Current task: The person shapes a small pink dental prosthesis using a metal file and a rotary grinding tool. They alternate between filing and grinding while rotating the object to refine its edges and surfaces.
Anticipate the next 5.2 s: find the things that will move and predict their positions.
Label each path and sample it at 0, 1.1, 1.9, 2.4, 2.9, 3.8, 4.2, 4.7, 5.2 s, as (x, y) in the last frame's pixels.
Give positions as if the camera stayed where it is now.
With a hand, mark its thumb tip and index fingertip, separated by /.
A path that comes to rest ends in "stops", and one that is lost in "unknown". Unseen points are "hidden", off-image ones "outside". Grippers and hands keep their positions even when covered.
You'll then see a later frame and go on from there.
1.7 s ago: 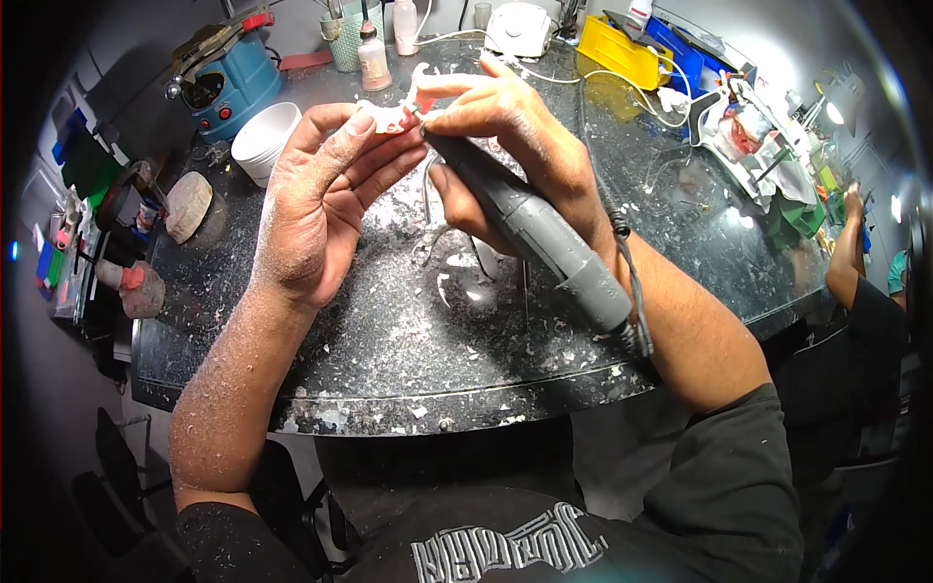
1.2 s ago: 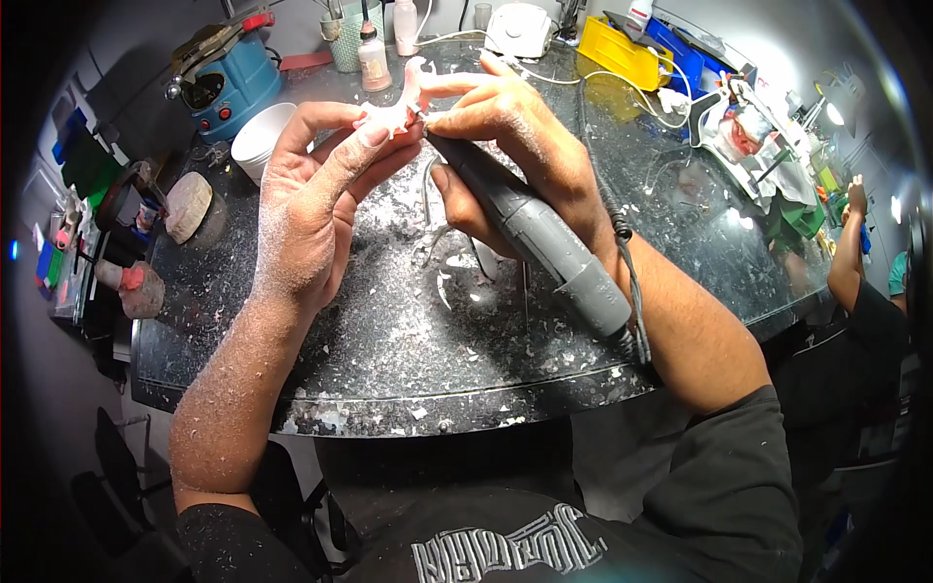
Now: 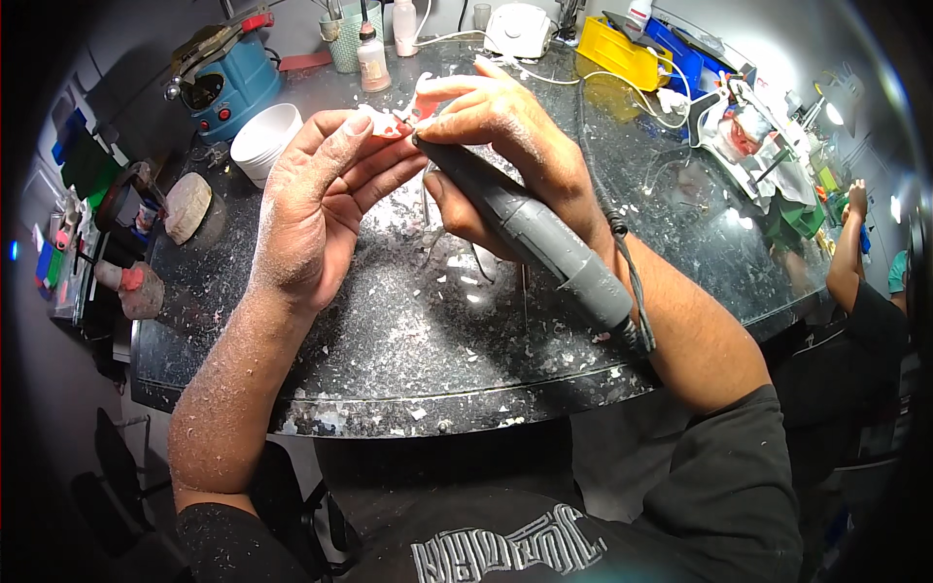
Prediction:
pink dental prosthesis: (399, 117) (398, 115) (396, 120) (397, 119) (397, 120) (394, 119) (392, 119) (396, 116) (404, 140)
gray rotary grinding tool: (529, 227) (530, 225) (524, 230) (521, 234) (521, 230) (524, 233) (525, 234) (524, 226) (551, 186)
right hand: (444, 176)/(421, 141) (432, 190)/(427, 143) (441, 178)/(418, 141) (427, 198)/(416, 148) (439, 181)/(414, 145) unknown

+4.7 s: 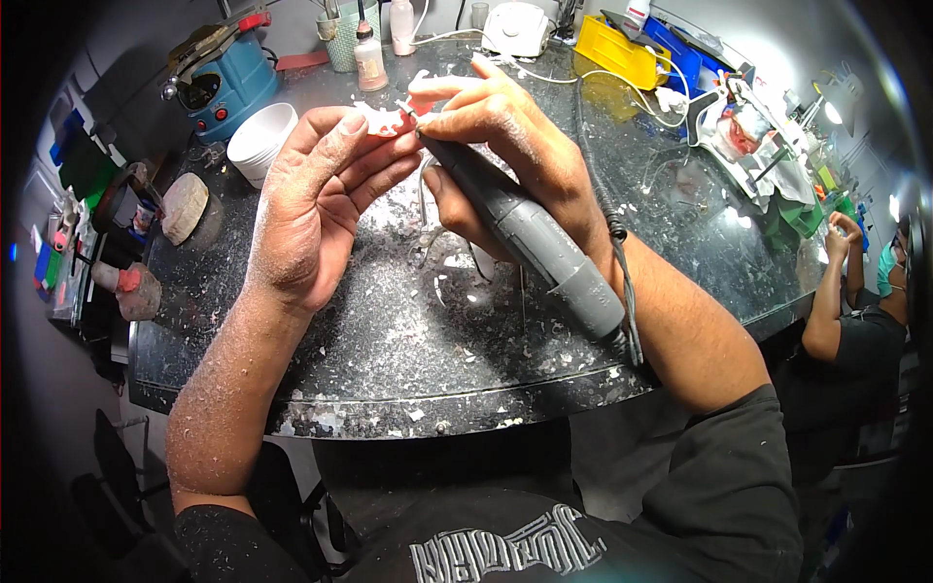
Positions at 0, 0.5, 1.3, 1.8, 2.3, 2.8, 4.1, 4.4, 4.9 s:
pink dental prosthesis: (395, 115) (403, 139) (396, 128) (374, 143) (398, 125) (387, 139) (384, 127) (378, 129) (370, 139)
gray rotary grinding tool: (523, 226) (551, 186) (521, 209) (492, 235) (516, 213) (541, 104) (495, 109) hidden hidden
flat metal file: (481, 261) (481, 261) (481, 261) (481, 261) (481, 261) (481, 261) (556, 112) (512, 161) (498, 184)
left hand: (339, 125)/(363, 119) (330, 117)/(364, 109) (344, 145)/(376, 122) (349, 154)/(387, 155) (394, 144)/(420, 115) (390, 152)/(389, 113) (388, 141)/(387, 114) (386, 146)/(385, 109) (389, 148)/(384, 100)
right hand: (427, 187)/(425, 143) (429, 152)/(439, 85) (421, 169)/(428, 100) (432, 194)/(396, 155) (429, 172)/(414, 115) (519, 136)/(560, 156) (508, 63)/(470, 74) (420, 146)/(422, 121) (424, 175)/(410, 144)

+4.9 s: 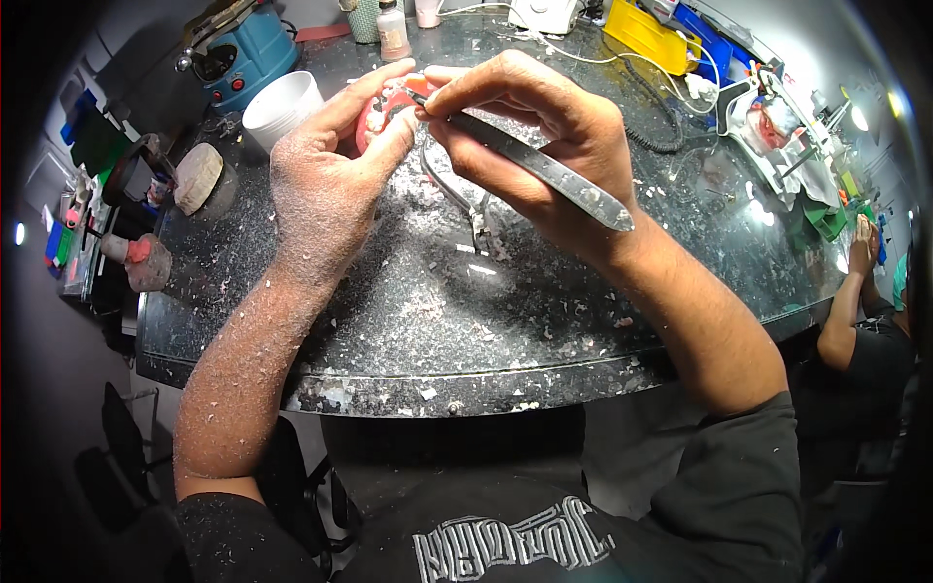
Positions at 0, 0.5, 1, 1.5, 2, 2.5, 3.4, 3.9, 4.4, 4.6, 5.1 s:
pink dental prosthesis: (391, 105) (388, 107) (387, 116) (386, 122) (385, 122) (385, 123) (379, 115) (382, 114) (384, 116) stops
flat metal file: (525, 156) (525, 155) (533, 153) (525, 166) (528, 167) (532, 167) (540, 144) (532, 168) (539, 160) (543, 161) (523, 171)
left hand: (410, 114)/(407, 65) (416, 120)/(413, 76) (411, 129)/(411, 80) (416, 132)/(406, 89) (410, 128)/(407, 88) (409, 128)/(412, 83) (411, 118)/(406, 87) (410, 124)/(410, 92) (416, 126)/(410, 94) stops
right hand: (447, 141)/(433, 108) (450, 140)/(436, 111) (427, 133)/(430, 123) (423, 137)/(433, 125) (426, 148)/(446, 118) (431, 155)/(444, 117) (447, 107)/(454, 100) (434, 144)/(460, 114) (430, 131)/(446, 120) (433, 124)/(445, 118) (421, 146)/(435, 122)

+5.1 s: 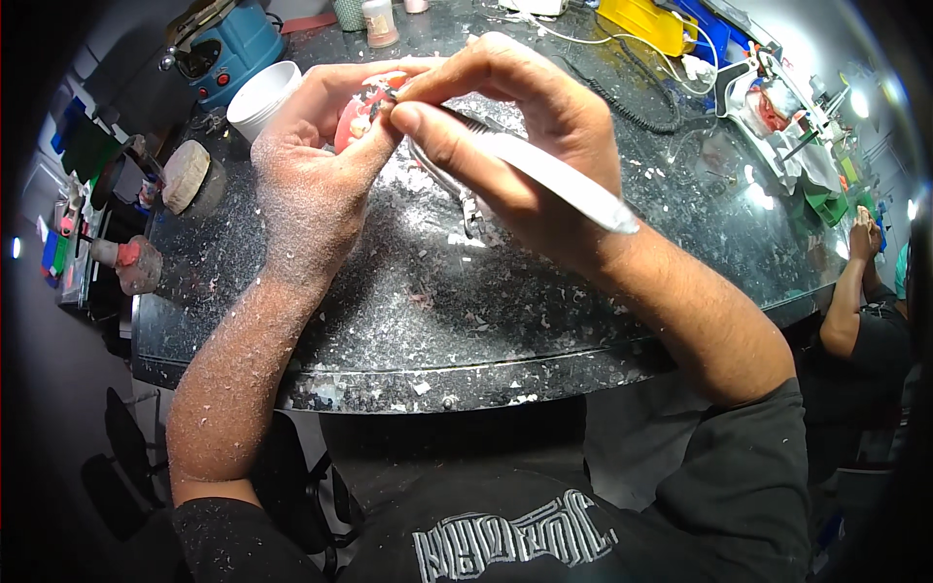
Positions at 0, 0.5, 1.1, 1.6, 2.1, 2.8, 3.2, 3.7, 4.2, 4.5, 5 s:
flat metal file: (515, 152) (534, 118) (531, 152) (538, 151) (547, 130) (535, 125) (535, 126) (532, 123) (542, 134) (537, 131) (559, 122)
left hand: (403, 109)/(397, 74) (396, 104)/(398, 68) (394, 98)/(397, 51) (392, 100)/(394, 56) (399, 105)/(396, 57) (394, 105)/(395, 68) (393, 106)/(397, 70) (390, 111)/(398, 76) (392, 107)/(400, 70) (397, 109)/(402, 76) (417, 122)/(411, 83)
right hand: (403, 127)/(418, 102) (437, 80)/(440, 72) (431, 124)/(452, 102) (416, 126)/(447, 99) (416, 97)/(430, 93) (420, 99)/(430, 86) (413, 92)/(426, 86) (398, 100)/(408, 93) (414, 106)/(429, 94) (419, 93)/(422, 100) (422, 77)/(432, 69)

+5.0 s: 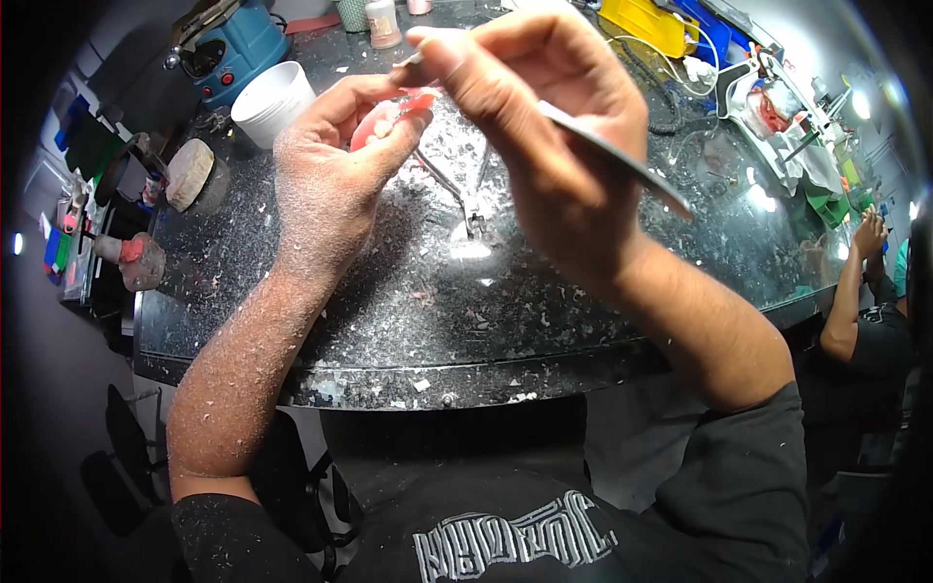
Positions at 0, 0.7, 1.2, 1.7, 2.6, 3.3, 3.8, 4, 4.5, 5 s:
pink dental prosthesis: (388, 117) (414, 84) (411, 101) (409, 96) (375, 56) (393, 67) (394, 72) (399, 70) (391, 80) (394, 79)
gray rotary grinding tool: hidden hidden hidden hidden (563, 76) (595, 55) (550, 140) (552, 140) (539, 145) (545, 148)
flat metal file: (561, 121) (540, 102) (537, 105) (533, 105) (459, 173) stops
left hand: (424, 121)/(418, 83) (426, 90)/(438, 78) (377, 88)/(440, 121) (379, 72)/(411, 83) (359, 64)/(376, 59) (356, 59)/(389, 76) (362, 58)/(397, 76) (367, 60)/(404, 75) (365, 58)/(407, 78) (364, 59)/(407, 82)
right hand: (429, 77)/(439, 70) (454, 84)/(446, 78) (449, 86)/(440, 86) (451, 88)/(448, 85) (544, 96)/(586, 72) (520, 48)/(524, 33) (452, 121)/(466, 68) (454, 123)/(465, 69) (450, 132)/(456, 76) (454, 130)/(458, 80)

